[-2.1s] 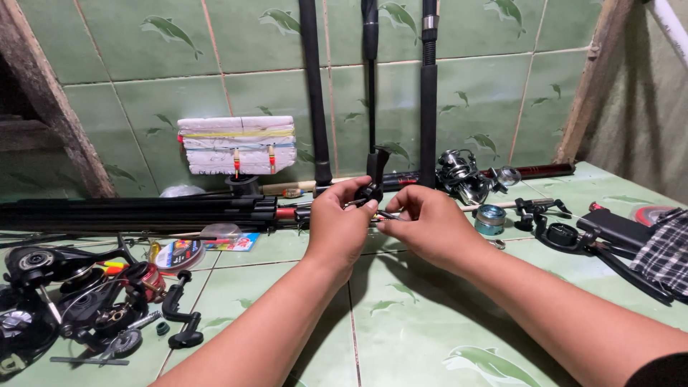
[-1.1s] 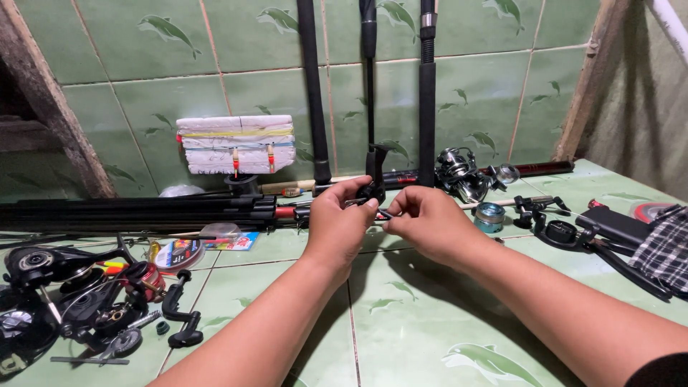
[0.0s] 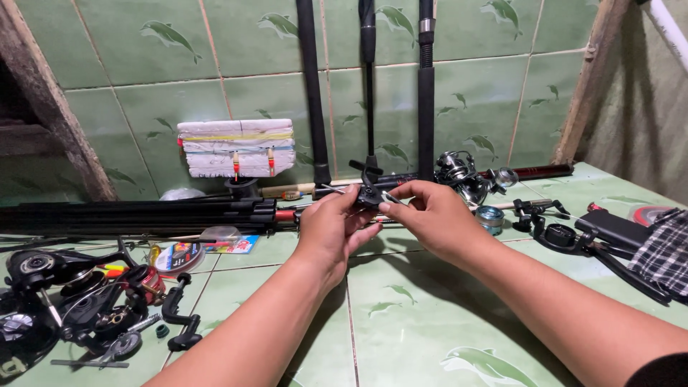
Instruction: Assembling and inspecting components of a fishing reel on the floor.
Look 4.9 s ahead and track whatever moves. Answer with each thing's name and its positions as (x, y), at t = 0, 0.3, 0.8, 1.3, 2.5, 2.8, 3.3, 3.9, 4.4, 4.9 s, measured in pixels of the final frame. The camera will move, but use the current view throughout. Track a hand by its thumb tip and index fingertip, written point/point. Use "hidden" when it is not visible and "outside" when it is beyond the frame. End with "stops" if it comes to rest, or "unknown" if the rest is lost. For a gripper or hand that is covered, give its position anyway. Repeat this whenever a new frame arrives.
black fishing reel body: (368, 198) (371, 200) (369, 198) (369, 200) (375, 195) (375, 197) (365, 208) (368, 213) (367, 217) (366, 219)
slim black screwdriver: (393, 200) (389, 199) (385, 212) (389, 213) hidden hidden (392, 255) (422, 265) stops
left hand: (351, 186)/(358, 189) (356, 189)/(361, 185) (358, 190)/(362, 181) (367, 190)/(366, 179) (379, 197)/(372, 183) (379, 196)/(372, 184) (364, 195)/(361, 189) (346, 196)/(357, 203) (348, 196)/(358, 200) (354, 194)/(361, 201)
right hand: (390, 206)/(388, 200) (396, 202)/(389, 203) (388, 217)/(383, 212) (389, 219)/(383, 211) (390, 220)/(389, 227) (390, 220)/(389, 241) (401, 259)/(404, 261) (408, 250)/(412, 251) (418, 219)/(416, 224) (409, 203)/(406, 198)

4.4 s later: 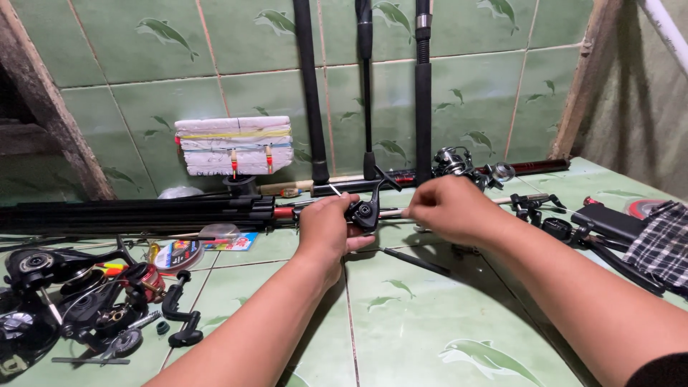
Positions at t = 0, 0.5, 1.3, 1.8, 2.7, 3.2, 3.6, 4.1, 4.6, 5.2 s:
black fishing reel body: (362, 214) (361, 215) (358, 232) (365, 226) (364, 226) (367, 232) (365, 232) (363, 232) (364, 232) (373, 183)
left hand: (343, 193)/(353, 197) (349, 191)/(356, 197) (338, 183)/(349, 181) (344, 194)/(337, 181) (346, 188)/(332, 181) (357, 186)/(343, 176) (351, 181)/(330, 171) (351, 181)/(324, 176) (359, 185)/(335, 180) (360, 185)/(358, 178)
right hand: (413, 216)/(411, 220) (404, 200)/(400, 195) (401, 206)/(395, 205) (401, 196)/(393, 194) (397, 192)/(388, 191) (389, 196)/(391, 207) (386, 198)/(389, 206) (386, 202)/(389, 209) (388, 195)/(387, 207) (404, 174)/(394, 184)

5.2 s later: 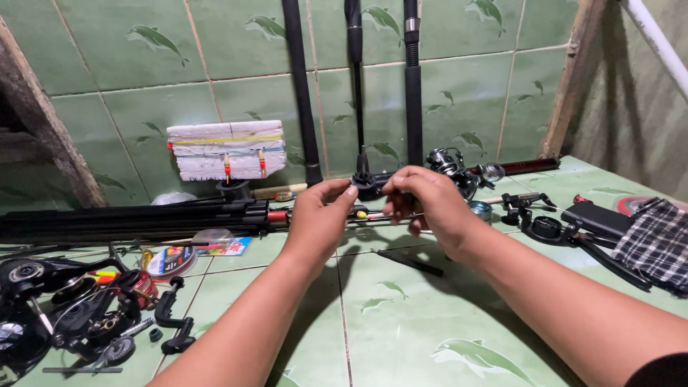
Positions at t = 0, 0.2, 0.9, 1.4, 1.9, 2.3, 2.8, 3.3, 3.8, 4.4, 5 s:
black fishing reel body: (367, 187) (359, 180) (342, 197) (356, 238) (348, 226) (349, 228) (353, 238) (355, 238) (357, 239) (330, 197) (331, 191)
small metal sleeve: hidden hidden (450, 247) (450, 247) (450, 247) (450, 247) (450, 247) (454, 249) (422, 233) (382, 215) (382, 205)
left hand: (354, 190)/(351, 182) (361, 189)/(349, 182) (350, 196)/(347, 190) (357, 240)/(355, 232) (345, 240)/(347, 214) (346, 245)/(350, 216) (342, 250)/(353, 227) (400, 243)/(415, 225) (341, 248)/(358, 223) (332, 209)/(325, 186) (335, 205)/(324, 173)
right hand: (397, 178)/(387, 188) (382, 203)/(370, 210) (402, 201)/(394, 198) (431, 186)/(424, 184) (435, 189)/(428, 183) (437, 189)/(430, 184) (448, 183)/(443, 178) (460, 256)/(472, 252) (417, 228)/(415, 226) (391, 222)/(385, 214) (392, 214)/(385, 208)

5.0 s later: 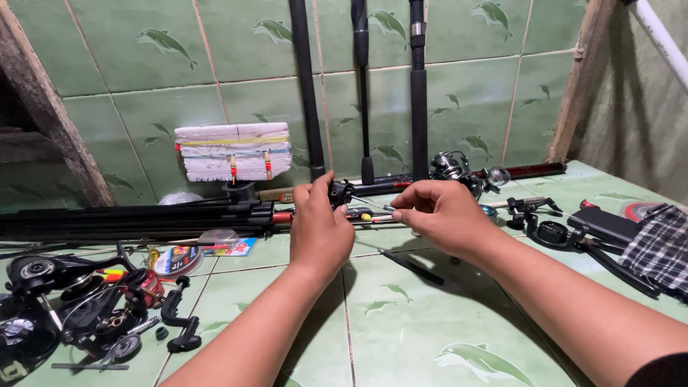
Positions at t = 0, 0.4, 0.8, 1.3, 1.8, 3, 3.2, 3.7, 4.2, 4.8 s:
black fishing reel body: (338, 193) (337, 191) (340, 190) (360, 195) (365, 202) (371, 205) stops
left hand: (342, 208)/(331, 176) (342, 206)/(331, 171) (346, 206)/(335, 172) (370, 214)/(360, 174) (378, 210)/(357, 182) (385, 217)/(365, 186) stops
right hand: (399, 218)/(392, 212) (405, 216)/(395, 209) (404, 214)/(396, 210) (399, 208)/(391, 214) (399, 212)/(398, 204) (397, 211)/(395, 215) (399, 209)/(396, 216) (401, 202)/(397, 222) (401, 200)/(397, 220) (402, 202)/(398, 226)

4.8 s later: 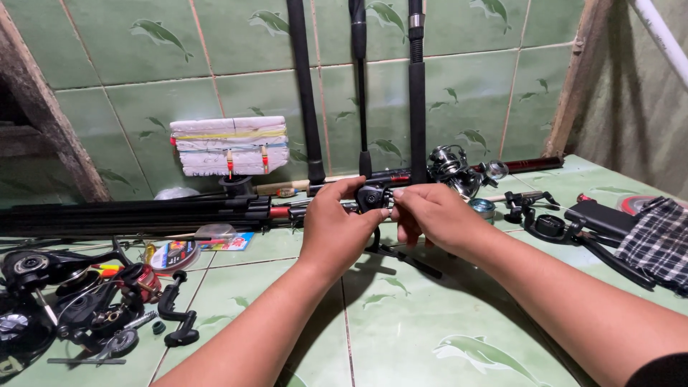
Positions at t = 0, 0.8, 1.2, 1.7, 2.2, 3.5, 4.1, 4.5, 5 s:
black fishing reel body: (371, 199) (370, 197) (370, 199) (370, 198) (371, 197) (372, 200) (369, 207) (360, 233) (362, 234)
left hand: (383, 212)/(362, 178) (382, 213)/(360, 179) (382, 211)/(360, 177) (383, 211)/(361, 178) (382, 211)/(361, 178) (382, 213)/(362, 180) (379, 217)/(359, 189) (361, 233)/(349, 237) (374, 233)/(351, 218)
right hand: (400, 196)/(396, 221) (400, 204)/(396, 207) (398, 210)/(398, 202) (401, 208)/(397, 210) (401, 197)/(396, 207) (402, 204)/(398, 219) (416, 182)/(405, 217) (450, 170)/(446, 194) (465, 210)/(466, 213)

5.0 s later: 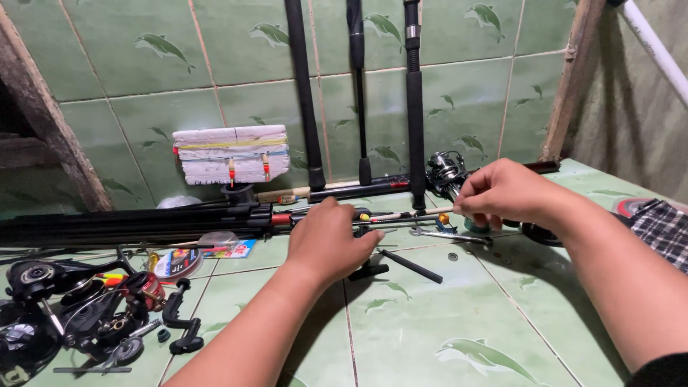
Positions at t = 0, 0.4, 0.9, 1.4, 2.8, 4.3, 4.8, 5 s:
black fishing reel body: (362, 236) (366, 239) (369, 243) (366, 236) (366, 224) (383, 218) (385, 213) (385, 208)
small ring-shaped metal bearing: (453, 257) (455, 256) (421, 230) (399, 225) (401, 212) (391, 211) (391, 207) (390, 202)
left hand: (374, 236)/(351, 222) (437, 264)/(438, 251) (369, 231)/(365, 220) (370, 245)/(361, 227) (370, 228)/(364, 210) (398, 225)/(389, 213) (397, 219)/(389, 206) (397, 217)/(388, 195)
right hand: (463, 212)/(463, 215) (466, 255)/(466, 249) (430, 237)/(430, 236) (404, 234)/(400, 227) (404, 222)/(404, 211) (400, 219)/(393, 205) (402, 208)/(398, 194) (396, 206)/(389, 197)

